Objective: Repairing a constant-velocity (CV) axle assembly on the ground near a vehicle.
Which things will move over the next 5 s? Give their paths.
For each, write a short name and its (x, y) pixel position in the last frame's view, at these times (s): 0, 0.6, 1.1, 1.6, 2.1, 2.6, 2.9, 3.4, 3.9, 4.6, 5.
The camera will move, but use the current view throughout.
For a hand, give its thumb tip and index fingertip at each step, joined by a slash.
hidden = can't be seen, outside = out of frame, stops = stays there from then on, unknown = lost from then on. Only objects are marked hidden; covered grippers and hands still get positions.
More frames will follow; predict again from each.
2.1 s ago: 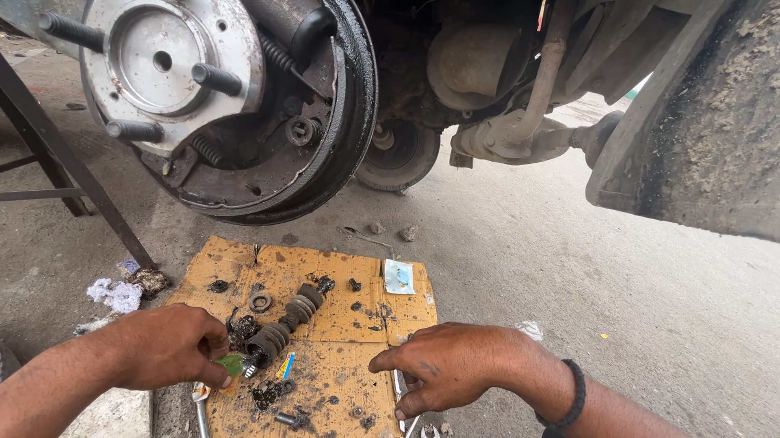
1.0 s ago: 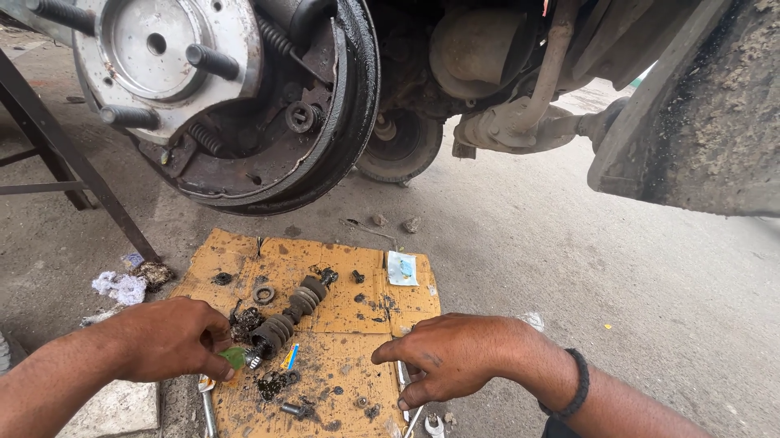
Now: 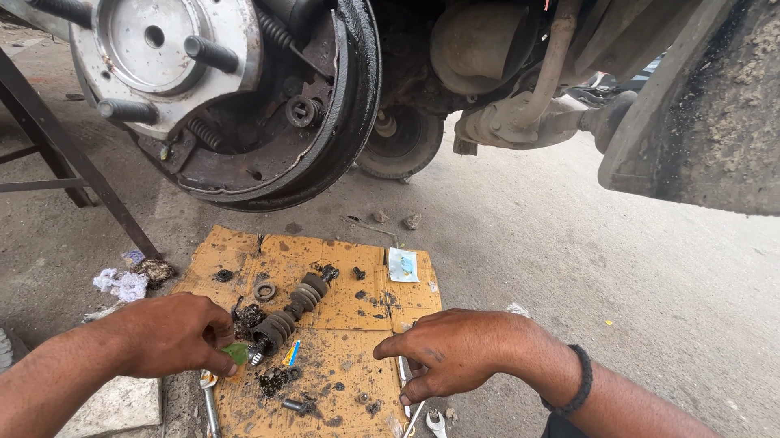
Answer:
left hand: (236, 371)/(204, 364) (236, 371)/(209, 361) (235, 371)/(209, 362) (235, 373)/(207, 364) (235, 373)/(207, 364) (236, 374)/(206, 366) (237, 374)/(209, 363) (246, 370)/(219, 358) stops

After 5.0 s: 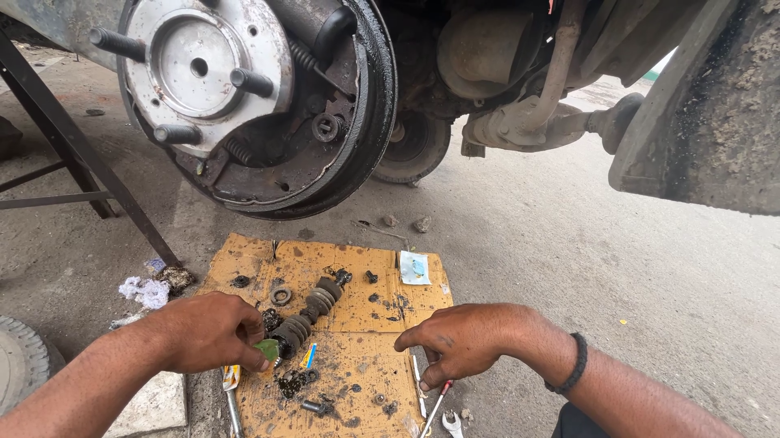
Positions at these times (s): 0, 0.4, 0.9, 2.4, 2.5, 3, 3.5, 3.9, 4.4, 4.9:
green plastic disc with orange tab: (267, 350) (267, 349) (268, 349) (327, 375) (329, 376) (415, 300) (513, 256) (491, 257) (480, 321) (451, 351)
green plastic disc: hidden hidden hidden hidden hidden hidden (588, 256) (560, 259) hidden hidden
white tub of black grease: hidden hidden hidden (475, 421) (475, 421) (475, 421) (475, 421) (475, 421) (439, 389) (413, 396)
clear round plastic lid: hidden hidden hidden (582, 361) (582, 361) (582, 361) (500, 378) (469, 384) (438, 391) (417, 400)
left hand: (269, 367)/(242, 356) (268, 364)/(242, 353) (270, 365)/(241, 354) (314, 400)/(301, 374) (318, 398)/(302, 376) (361, 366)/(325, 364) outside/(527, 391) (501, 436)/(501, 421) (459, 389)/(410, 392) (448, 409)/(392, 392)
right hand: (426, 389)/(404, 350) (424, 391)/(404, 351) (423, 393)/(402, 353) (340, 402)/(323, 376) (342, 402)/(326, 374) (431, 317)/(424, 294) (532, 267)/(527, 253) (508, 269)/(505, 257) (490, 330)/(482, 323) (461, 359)/(460, 355)

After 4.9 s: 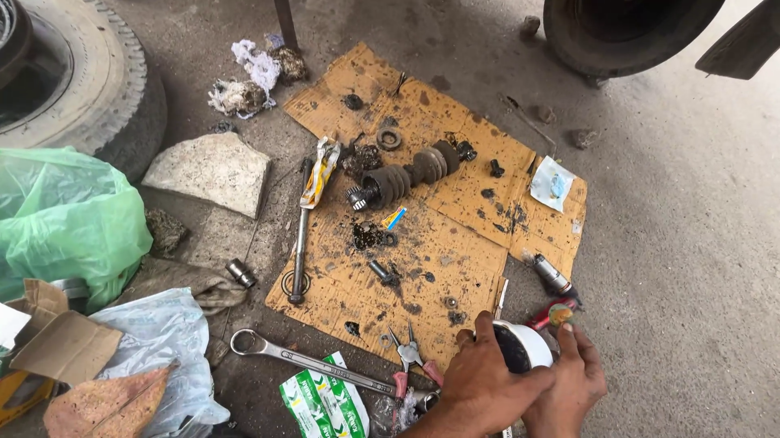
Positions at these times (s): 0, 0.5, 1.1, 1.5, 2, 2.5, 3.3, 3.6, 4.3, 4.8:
green plastic disc with orange tab: (559, 314) (552, 302) (502, 271) (485, 298) (479, 314) (464, 316) (513, 300) (574, 216) hidden hidden
white tub of black grease: (522, 349) (507, 337) (463, 316) (430, 301) (439, 292) (450, 297) (442, 276) (409, 226) (355, 253) (324, 259)
clear round plastic lid: (509, 348) (495, 340) (442, 295) (380, 246) (399, 249) stops
left hand: (548, 383)/(476, 319) (531, 371)/(465, 311) (466, 303)/(427, 275) (397, 327)/(396, 256) (452, 339)/(430, 250) (454, 345)/(456, 251) (446, 320)/(434, 233) (436, 263)/(378, 188) (326, 245)/(324, 226) (297, 258)/(292, 237)
right hand: (569, 330)/(567, 325) (557, 315)/(557, 312) (508, 286)/(507, 283) (494, 310)/(491, 305) (497, 326)/(489, 318) (478, 329)/(476, 309) (528, 315)/(524, 327) (596, 227)/(580, 215) outside outside

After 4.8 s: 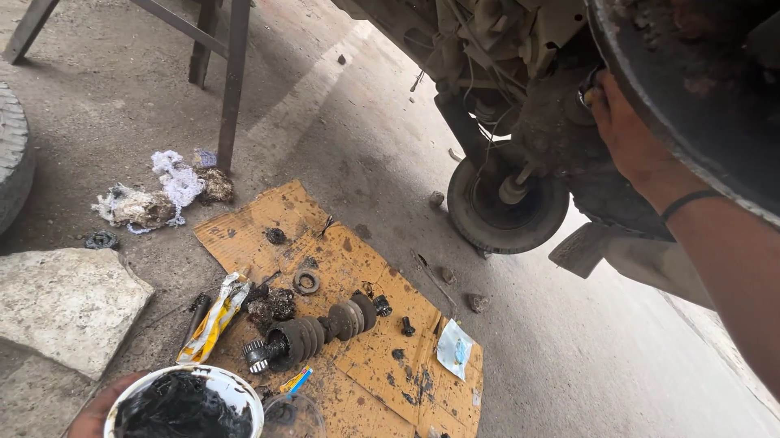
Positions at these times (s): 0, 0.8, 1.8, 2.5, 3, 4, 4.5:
green plastic disc: hidden hidden outside outside outside outside (527, 292)
white tub of black grease: (184, 409) (194, 409) outside outside outside outside outside
left hand: (142, 408)/(145, 374) (162, 406)/(160, 371) outside/(320, 418) outside outside outside outside
right hand: (595, 98)/(602, 78) (595, 133)/(619, 56) outside outside outside outside (548, 311)/(569, 264)

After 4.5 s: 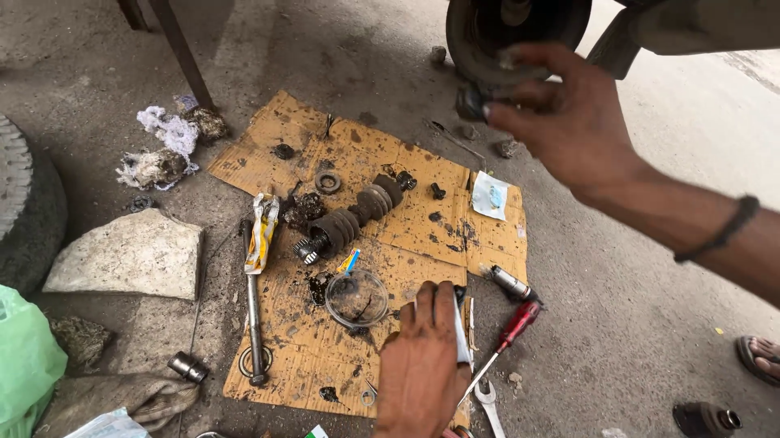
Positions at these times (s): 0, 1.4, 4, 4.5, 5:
green plastic disc: (472, 103) outside hidden hidden hidden
white tub of black grease: (461, 326) hidden (94, 303) (207, 305) (165, 323)
right hand: (492, 114)/(509, 57) outside (392, 43)/(382, 30) outside (383, 6)/outside

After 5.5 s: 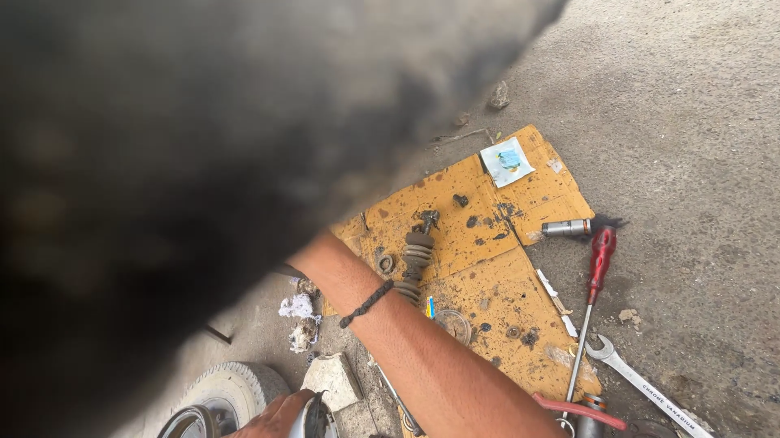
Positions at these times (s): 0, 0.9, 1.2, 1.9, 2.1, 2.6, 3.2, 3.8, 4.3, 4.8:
white tub of black grease: (316, 419) (306, 423) (311, 419) (327, 410) (321, 412) (580, 314) (681, 298) stops
left hand: (311, 417)/(308, 386) (300, 428)/(300, 396) (313, 435)/(300, 381) (321, 425)/(313, 379) (311, 426)/(315, 376) (577, 370)/(527, 291) (575, 292)/(544, 264) unknown
right hand: (324, 219)/(315, 216) (237, 165)/(235, 161) (220, 160)/(222, 155) (223, 199)/(223, 100) (239, 196)/(248, 100) (272, 242)/(293, 182) (375, 256)/(377, 209) (417, 243)/(422, 203) (423, 221)/(431, 181) (392, 206)/(381, 179)

